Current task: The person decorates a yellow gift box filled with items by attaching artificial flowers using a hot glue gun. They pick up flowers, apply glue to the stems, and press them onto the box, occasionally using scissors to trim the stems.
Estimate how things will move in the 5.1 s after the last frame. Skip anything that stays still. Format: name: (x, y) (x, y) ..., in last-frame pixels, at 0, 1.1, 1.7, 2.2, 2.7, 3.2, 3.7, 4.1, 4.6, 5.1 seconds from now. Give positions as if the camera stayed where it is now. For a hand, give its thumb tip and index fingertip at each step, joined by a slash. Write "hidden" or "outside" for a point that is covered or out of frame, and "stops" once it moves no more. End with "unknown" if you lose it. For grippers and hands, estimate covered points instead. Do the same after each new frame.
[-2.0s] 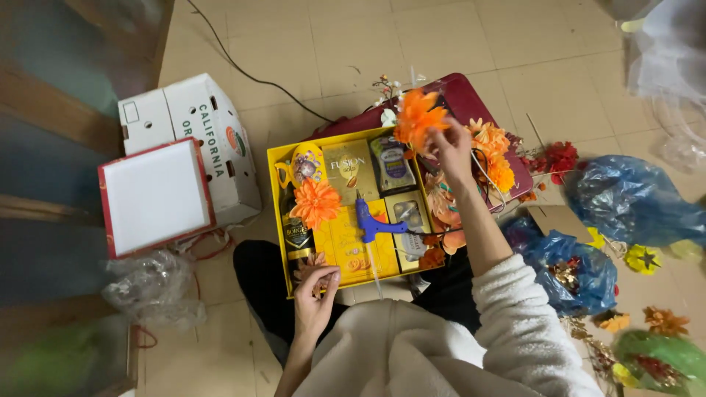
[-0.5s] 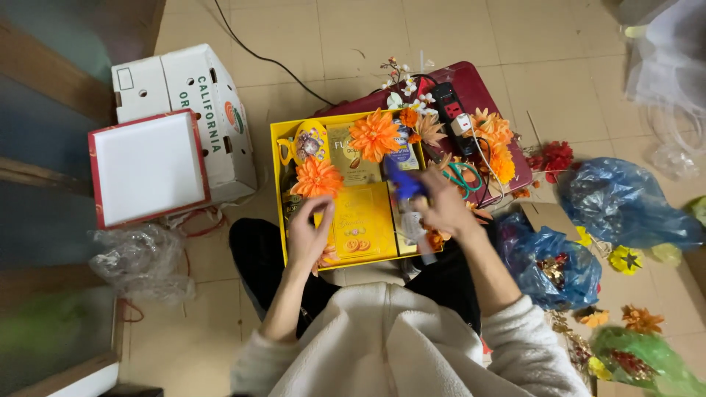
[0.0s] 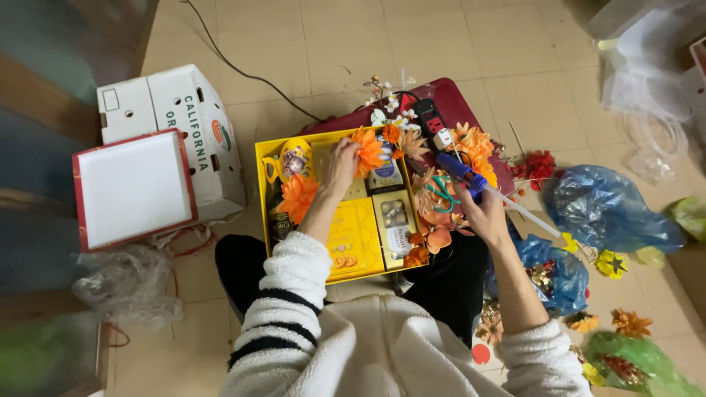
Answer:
large orange dahlia flower: (366, 150) (288, 157) (280, 171) (278, 171) (277, 172) (276, 172) (277, 171) (277, 172) (278, 172) (313, 159)
blue hot glue gun: (463, 174) (406, 141) (379, 134) (383, 146) (391, 141) (402, 136) (407, 148) (406, 147) (408, 143) (428, 144)
left hand: (355, 157)/(359, 150) (286, 173)/(279, 164) (281, 187)/(276, 184) (281, 186)/(276, 183) (281, 187)/(277, 184) (281, 187)/(276, 184) (280, 186)/(275, 183) (280, 186)/(276, 183) (281, 187)/(276, 184) (308, 167)/(305, 163)
right hand: (453, 189)/(462, 200) (389, 150)/(403, 166) (372, 146)/(388, 155) (374, 158)/(392, 169) (376, 152)/(392, 164) (389, 142)/(406, 155) (396, 158)/(413, 171) (394, 156)/(409, 170) (399, 149)/(413, 169) (428, 150)/(426, 172)

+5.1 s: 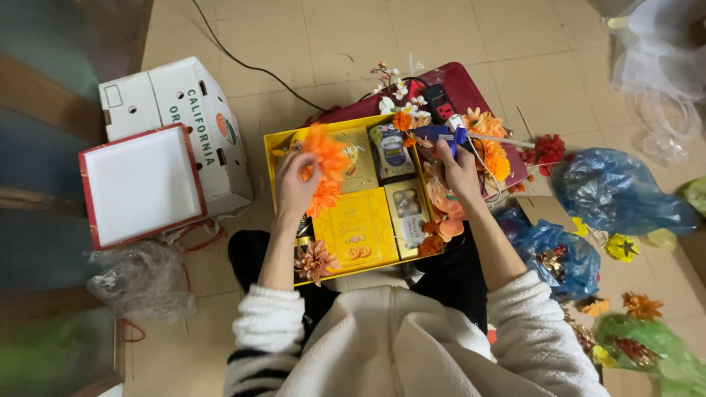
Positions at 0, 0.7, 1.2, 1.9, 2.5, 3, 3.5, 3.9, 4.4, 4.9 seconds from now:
large orange dahlia flower: (324, 153) (376, 139) (376, 139) (370, 141) (367, 134) (370, 134) (374, 142) stops
blue hot glue gun: (443, 135) (445, 135) (441, 137) (443, 139) (443, 138) (443, 143) (451, 170) (443, 178) (511, 168) (552, 140)
left hand: (318, 162)/(316, 158) (362, 144)/(363, 140) (364, 144)/(364, 139) (366, 143)/(368, 142) (397, 152)/(391, 132) (405, 165)/(389, 131) (385, 240)/(371, 208) (356, 239)/(341, 215) (367, 166)/(363, 137) (359, 151)/(359, 121)
right hand: (442, 141)/(439, 163) (446, 140)/(443, 165) (439, 142)/(437, 165) (441, 145)/(439, 169) (443, 145)/(440, 168) (441, 149)/(439, 174) (450, 178)/(450, 205) (441, 188)/(442, 208) (511, 180)/(498, 205) (543, 150)/(535, 170)

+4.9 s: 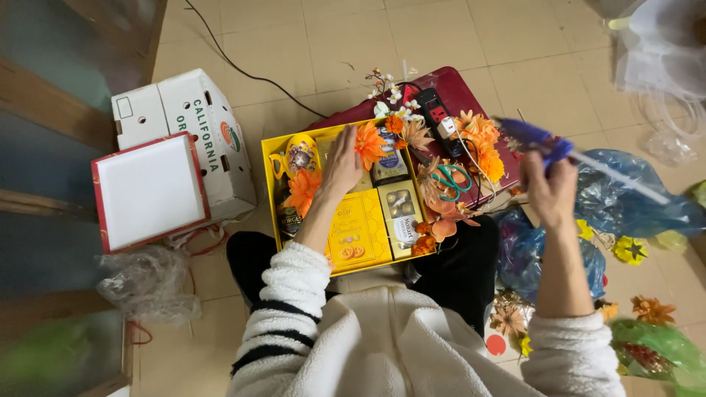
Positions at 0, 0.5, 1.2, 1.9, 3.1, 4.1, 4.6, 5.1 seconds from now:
blue hot glue gun: (537, 139) (532, 163) (482, 204) (572, 228) (376, 230) (374, 236) stops
left hand: (355, 154)/(355, 124) (379, 165)/(371, 135) (295, 216)/(273, 197) (281, 229)/(269, 211) (289, 221)/(268, 207) stops
right hand: (529, 149)/(522, 168) (525, 177)/(522, 175) (477, 217)/(477, 235) (554, 245)/(577, 227) (397, 244)/(400, 226) (492, 188)/(493, 174) (494, 170)/(505, 154) (487, 160)/(503, 142)

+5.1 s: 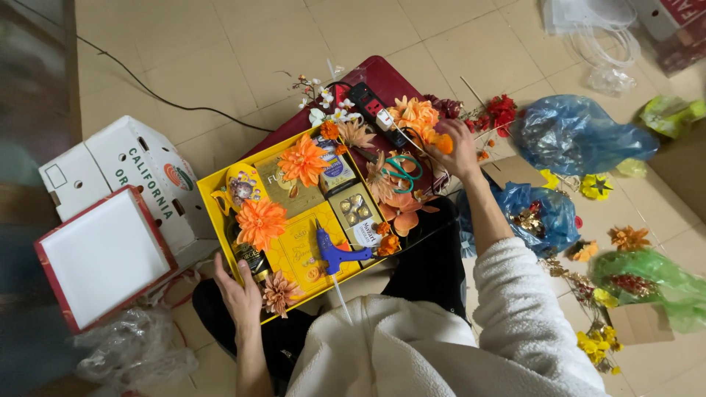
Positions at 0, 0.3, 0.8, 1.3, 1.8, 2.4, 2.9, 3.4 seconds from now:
pale orange dahlia flower: (420, 117) (433, 111) (374, 167) (326, 206) (331, 192) (332, 187) (321, 200) (318, 199)
right hand: (426, 147)/(436, 125) (450, 114)/(445, 116) (393, 161)/(393, 166) (336, 196)/(341, 181) (344, 195)/(346, 181) (347, 179)/(349, 179) (341, 185)/(341, 175) (330, 201)/(328, 186)

